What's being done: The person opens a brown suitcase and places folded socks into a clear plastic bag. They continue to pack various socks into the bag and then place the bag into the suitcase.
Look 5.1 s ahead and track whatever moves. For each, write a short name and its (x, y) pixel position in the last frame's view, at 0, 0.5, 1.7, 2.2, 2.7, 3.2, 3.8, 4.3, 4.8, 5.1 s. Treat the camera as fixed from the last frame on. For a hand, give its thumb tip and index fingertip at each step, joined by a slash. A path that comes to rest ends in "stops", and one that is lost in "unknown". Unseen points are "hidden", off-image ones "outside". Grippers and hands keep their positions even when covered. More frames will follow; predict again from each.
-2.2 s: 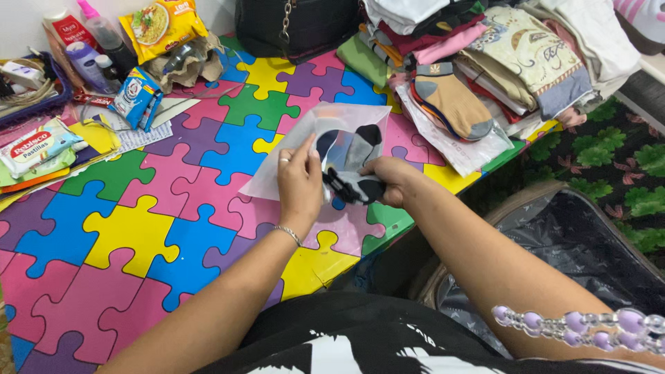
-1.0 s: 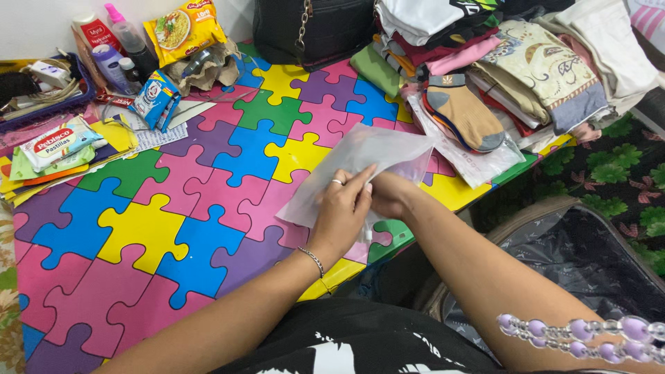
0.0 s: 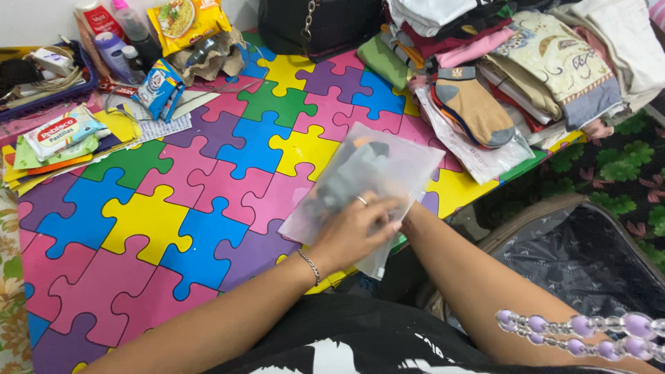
translucent plastic zip bag: (364, 195) (367, 195) (352, 181) (344, 183) (345, 167) (341, 177) (331, 169) stops
bunch of grey and black socks: (351, 179) (355, 173) (342, 168) (321, 150) stops
left hand: (390, 223)/(397, 200) (339, 172)/(327, 153) (328, 187)/(333, 152) (349, 184)/(353, 152) (354, 158)/(359, 128) (351, 153)/(352, 123) (325, 168)/(319, 139) (322, 164)/(308, 129) (335, 148)/(317, 111) (361, 148)/(344, 99)
right hand: (355, 173)/(344, 176) (364, 174)/(359, 168) (350, 163)/(348, 144) (362, 200)/(358, 177) (422, 197)/(412, 179) (415, 211)/(407, 190) (321, 142)/(316, 123) (327, 136)/(320, 120) (455, 126)/(496, 105) (466, 137)/(515, 132)

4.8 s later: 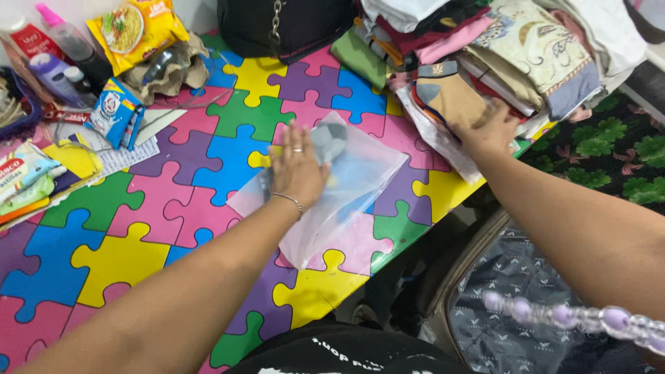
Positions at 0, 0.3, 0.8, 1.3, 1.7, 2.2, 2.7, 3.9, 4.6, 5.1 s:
tan socks with grey heel and toe: (452, 97) (466, 104) (472, 103) (469, 101) (469, 101) (475, 105) (484, 87) (456, 181) (579, 264) (539, 229)
left hand: (327, 166)/(303, 127) (360, 170)/(336, 118) (395, 185)/(379, 127) (377, 189)/(361, 132) (372, 195)/(360, 137) (363, 200)/(357, 144) (366, 201)/(356, 148) (412, 173)/(411, 176) (608, 313)/(618, 292) (545, 246)/(539, 232)
right hand: (453, 128)/(495, 103) (464, 138)/(514, 129) (493, 134)/(518, 135) (494, 134)/(517, 134) (494, 136)/(507, 137) (499, 138)/(526, 128) (525, 82)/(541, 81) (542, 174)/(529, 170) (655, 252)/(572, 226) (596, 240)/(536, 213)

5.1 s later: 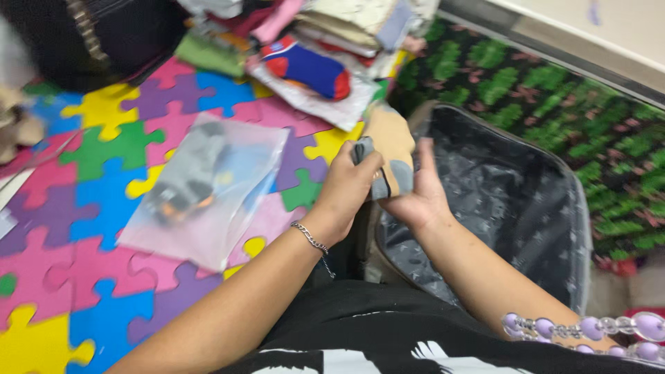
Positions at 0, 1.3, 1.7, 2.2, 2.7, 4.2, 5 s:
translucent plastic zip bag: (206, 192) (181, 203) (204, 184) (217, 180) (206, 181) (217, 200) (221, 205)
tan socks with grey heel and toe: (388, 151) (237, 180) (217, 182) (212, 170) (213, 166) (219, 185) (205, 190)
left hand: (379, 160)/(376, 151) (203, 192)/(202, 180) (168, 180)/(183, 176) (151, 176)/(163, 166) (146, 167)/(159, 160) (220, 189)/(221, 173) (246, 205)/(237, 181)
right hand: (425, 139)/(378, 139) (254, 157)/(243, 156) (225, 166)/(217, 157) (218, 162)/(208, 155) (219, 141)/(205, 143) (211, 195)/(207, 200) (227, 194)/(227, 204)

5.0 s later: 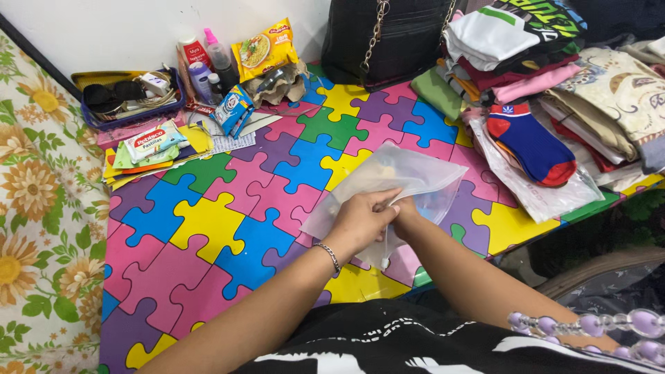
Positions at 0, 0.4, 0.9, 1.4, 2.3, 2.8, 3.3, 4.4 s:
translucent plastic zip bag: (387, 197) (382, 198) (387, 189) (383, 163) (368, 178) stops
tan socks with grey heel and toe: (372, 182) (367, 174) (360, 161) stops
blue socks with red heel and toe: (531, 143) (531, 143) (531, 143) (518, 139) (476, 133) (452, 159) (421, 185) (415, 190)
left hand: (396, 211)/(401, 189) (389, 198)/(385, 173) (390, 212)/(398, 180) (402, 163)/(389, 137) (422, 125)/(455, 154) (407, 150)/(401, 147) (417, 164)/(429, 173) (412, 170)/(416, 176)
right hand: (379, 196)/(372, 203) (430, 208)/(427, 216) (557, 171)/(578, 170) (558, 168)/(569, 164) (526, 103)/(500, 76) (513, 148)/(511, 131) (421, 171)/(429, 174) (421, 177)/(424, 175)

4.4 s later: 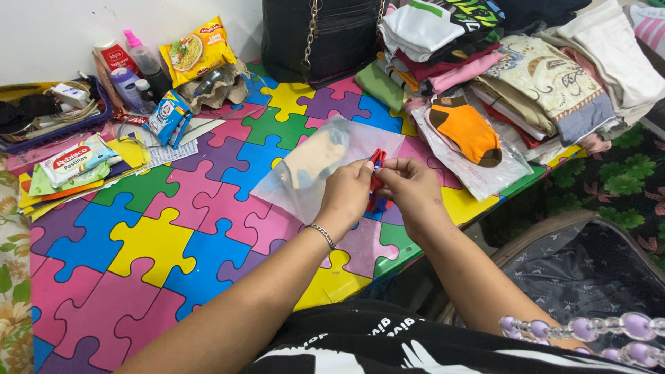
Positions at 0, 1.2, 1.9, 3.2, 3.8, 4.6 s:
translucent plastic zip bag: (327, 168) (327, 168) (330, 170) (340, 158) (329, 159) (338, 160)
blue socks with red heel and toe: (375, 182) (415, 179) (424, 176) (365, 165) (339, 157) (337, 149)
left hand: (370, 162)/(375, 167) (405, 175)/(413, 160) (368, 212)/(353, 181) (312, 149)/(310, 143) (317, 154)/(320, 150) (319, 149)/(325, 154)
right hand: (379, 168)/(382, 166) (435, 162)/(406, 158) (455, 167)/(435, 153) (377, 151)/(364, 155) (341, 153)/(342, 141) (311, 166)/(307, 166)

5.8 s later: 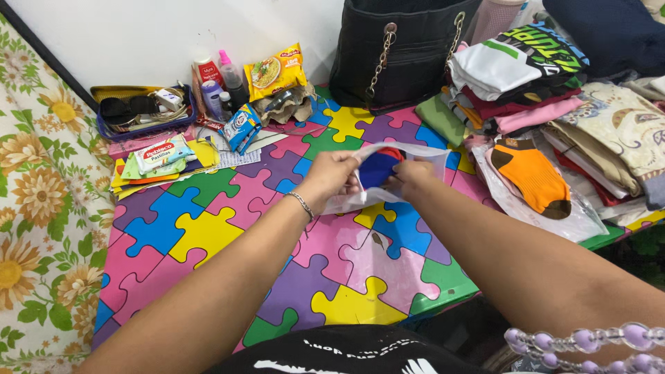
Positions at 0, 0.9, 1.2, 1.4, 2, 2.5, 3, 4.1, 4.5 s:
translucent plastic zip bag: (382, 177) (375, 196) stops
blue socks with red heel and toe: (378, 168) (363, 182) stops
orange socks with brown heel and toe: (530, 177) (530, 177) (530, 177) (530, 177) (530, 177) (526, 172) (525, 162) (418, 201) (435, 192)
left hand: (359, 161)/(365, 164) (385, 214)/(389, 179) (371, 212)/(363, 172) (368, 209)/(359, 171) (397, 179)/(384, 151) (418, 172)/(410, 140) (418, 169)/(413, 147) (419, 169)/(435, 177) (444, 168)/(454, 166)
right hand: (393, 165)/(395, 160) (404, 169)/(392, 152) (374, 171)/(369, 152) (371, 170)/(368, 152) (538, 197)/(576, 199) (553, 202)/(560, 203) (567, 164)/(567, 161) (443, 173)/(465, 162) (456, 168)/(437, 165)

